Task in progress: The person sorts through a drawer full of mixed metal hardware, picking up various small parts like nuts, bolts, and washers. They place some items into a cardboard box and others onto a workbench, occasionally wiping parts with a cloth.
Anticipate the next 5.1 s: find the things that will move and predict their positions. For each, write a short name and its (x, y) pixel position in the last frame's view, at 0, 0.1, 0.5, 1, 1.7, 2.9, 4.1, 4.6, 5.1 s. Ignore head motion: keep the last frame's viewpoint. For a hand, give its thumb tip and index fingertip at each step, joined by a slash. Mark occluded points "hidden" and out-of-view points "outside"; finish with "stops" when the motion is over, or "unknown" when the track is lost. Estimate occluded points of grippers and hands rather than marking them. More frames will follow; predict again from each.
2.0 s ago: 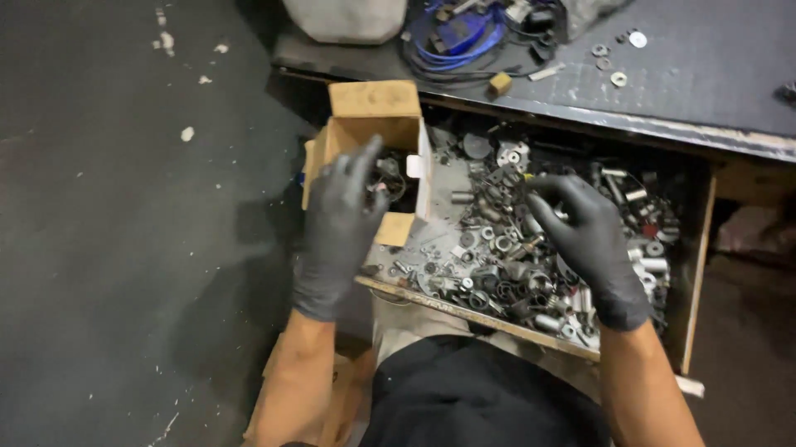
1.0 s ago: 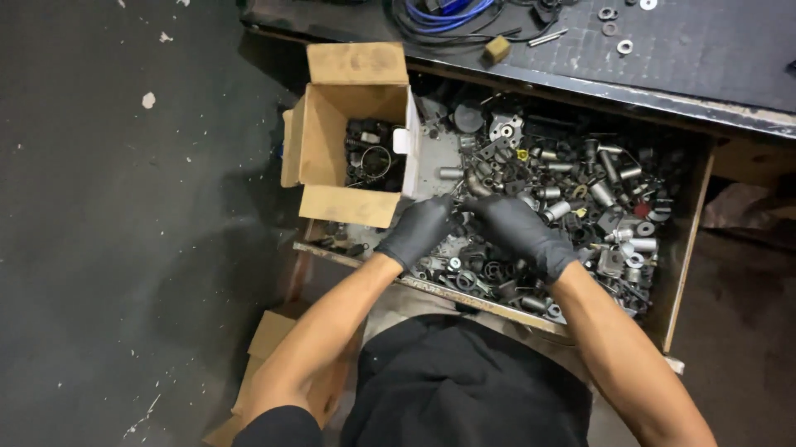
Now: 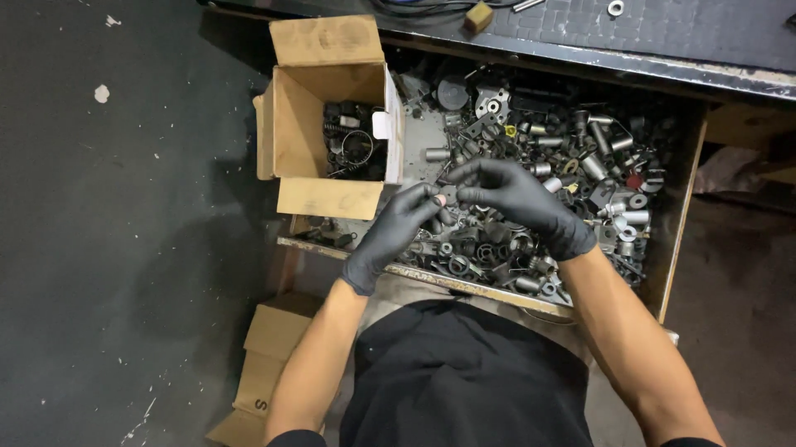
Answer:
silver flange nut: hidden hidden hidden hidden hidden (463, 178) (481, 197) (491, 199) (710, 205)
long dark bolt: hidden hidden hidden hidden hidden hidden (500, 186) (504, 160) (763, 84)
left hand: (444, 198)/(449, 203) (446, 198)/(450, 205) (454, 201)/(456, 212) (424, 242)/(429, 224) (427, 228)/(430, 210) (458, 179)/(464, 176) (468, 200)/(483, 193) (481, 200)/(490, 188) (691, 222)/(696, 188)
right hand: (457, 197)/(447, 177) (455, 198)/(447, 179) (452, 196)/(445, 186) (456, 198)/(452, 188) (473, 206)/(474, 197) (475, 196)/(465, 164) (488, 194)/(481, 177) (507, 159)/(500, 159) outside/(793, 147)

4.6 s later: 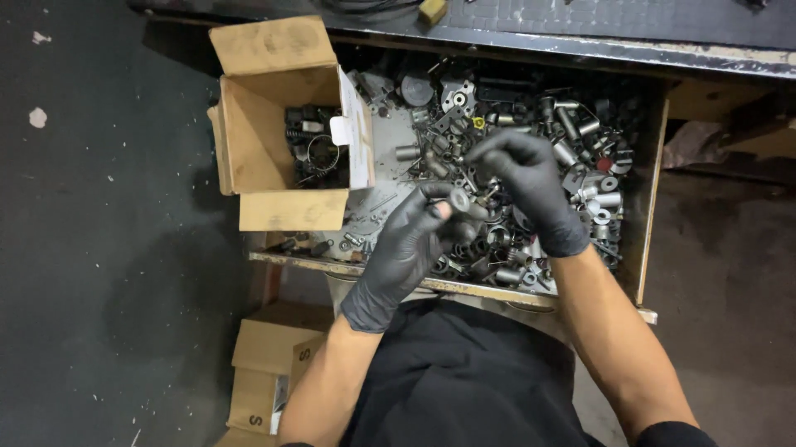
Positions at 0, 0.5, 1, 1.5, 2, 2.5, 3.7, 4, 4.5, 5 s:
silver flange nut: (459, 200) (672, 192) (693, 180) (667, 141) (613, 198) (628, 189) outside outside hidden hidden
long dark bolt: (470, 158) (718, 62) outside outside (638, 210) (649, 198) outside outside hidden hidden
flat gray metal bracket: hidden (749, 151) outside outside outside outside hidden hidden hidden hidden
left hand: (449, 202)/(458, 188) (656, 209)/(658, 174) (666, 191)/(670, 174) (652, 151)/(655, 122) (584, 195)/(597, 183) (533, 174)/(542, 153) (388, 246)/(385, 206) (427, 224)/(424, 208) (420, 230)/(422, 200) (395, 255)/(386, 235)
right hand: (473, 156)/(467, 156) (755, 135)/(750, 123) outside (787, 77)/outside (657, 213)/(642, 204) (636, 211)/(649, 196) (546, 180)/(544, 150) (447, 207)/(437, 182) (446, 195)/(443, 186) (433, 213)/(432, 205)

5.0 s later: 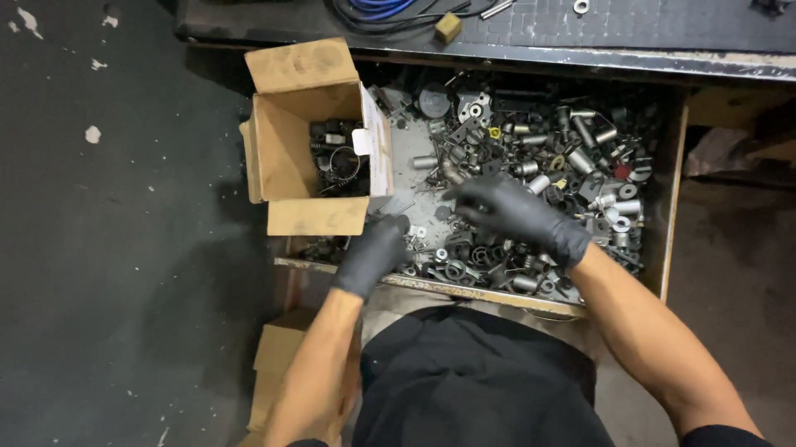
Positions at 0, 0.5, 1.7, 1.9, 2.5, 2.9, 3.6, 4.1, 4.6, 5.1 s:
left hand: (416, 262)/(406, 243) (390, 260)/(384, 240) (416, 246)/(422, 233) (427, 243)/(430, 225) (415, 230)/(411, 222) (353, 211)/(361, 180) (422, 214)/(407, 209) (434, 272)/(432, 255) (427, 239)/(432, 227) (428, 232)/(433, 232)
right hand: (454, 220)/(453, 212) (457, 259)/(452, 246) (454, 254)/(458, 233) (452, 250)/(457, 229) (453, 207)/(451, 200) (459, 200)/(453, 190) (459, 197)/(448, 180) (456, 199)/(449, 184) (447, 213)/(437, 201) (439, 242)/(429, 219)

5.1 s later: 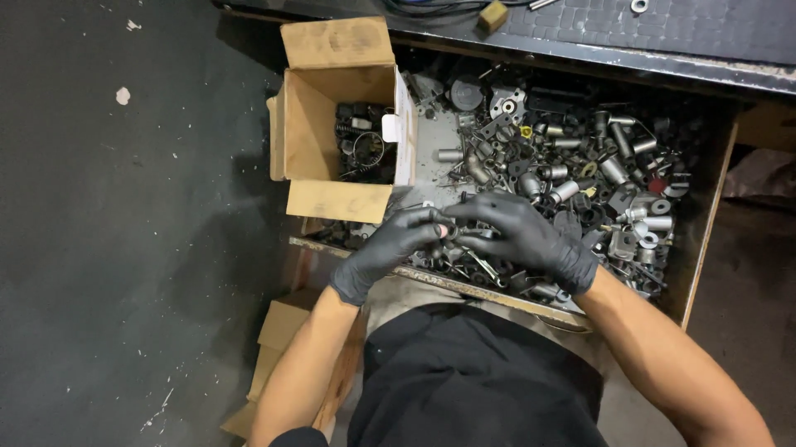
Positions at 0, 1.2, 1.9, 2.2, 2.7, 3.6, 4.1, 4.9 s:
left hand: (447, 231)/(453, 231) (415, 263)/(419, 242) (404, 252)/(401, 239) (385, 256)/(384, 244) (397, 252)/(397, 241) (421, 268)/(433, 256) (364, 169)/(373, 141) (419, 242)/(418, 231)
right hand: (458, 242)/(450, 218) (471, 218)/(479, 216) (471, 225)/(469, 218) (475, 227)/(468, 217) (472, 227)/(463, 216) (468, 232)/(464, 220) (473, 226)/(467, 216) (473, 223)/(459, 185)

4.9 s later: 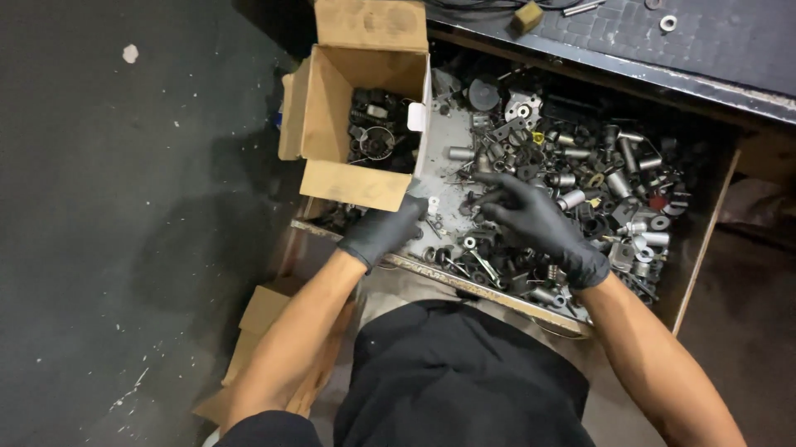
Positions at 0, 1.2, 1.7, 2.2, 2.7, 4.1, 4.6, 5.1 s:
left hand: (422, 235)/(421, 224) (420, 242)/(422, 228) (393, 230)/(390, 217) (438, 214)/(432, 211) (409, 219)/(405, 209) (409, 214)/(408, 204) (417, 200)/(407, 196) (379, 177)/(397, 175)
right hand: (483, 219)/(472, 180) (479, 210)/(468, 185) (473, 215)/(464, 193) (475, 212)/(467, 193) (454, 214)/(452, 201) (417, 219)/(419, 204) (419, 205)/(420, 195) (545, 107)/(543, 97)

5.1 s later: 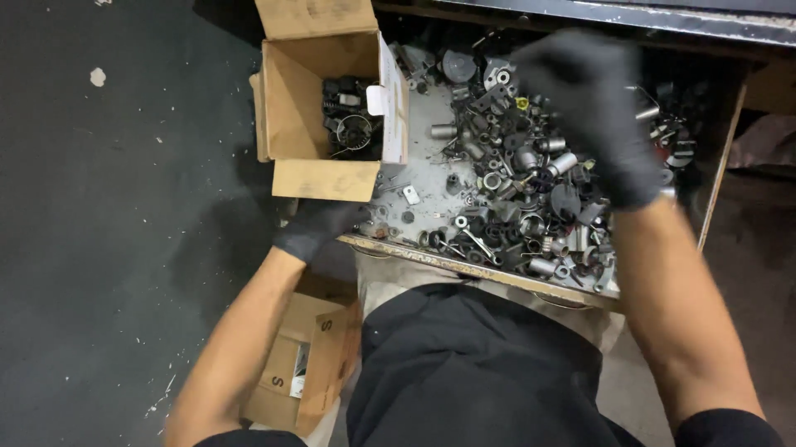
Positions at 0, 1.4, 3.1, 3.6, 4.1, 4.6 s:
left hand: (358, 168)/(378, 164) (399, 201)/(389, 190) (345, 181)/(352, 158) (367, 199)/(373, 175) (386, 201)/(388, 198) (427, 200)/(432, 196)
right hand: (516, 70)/(511, 60) outside outside unknown

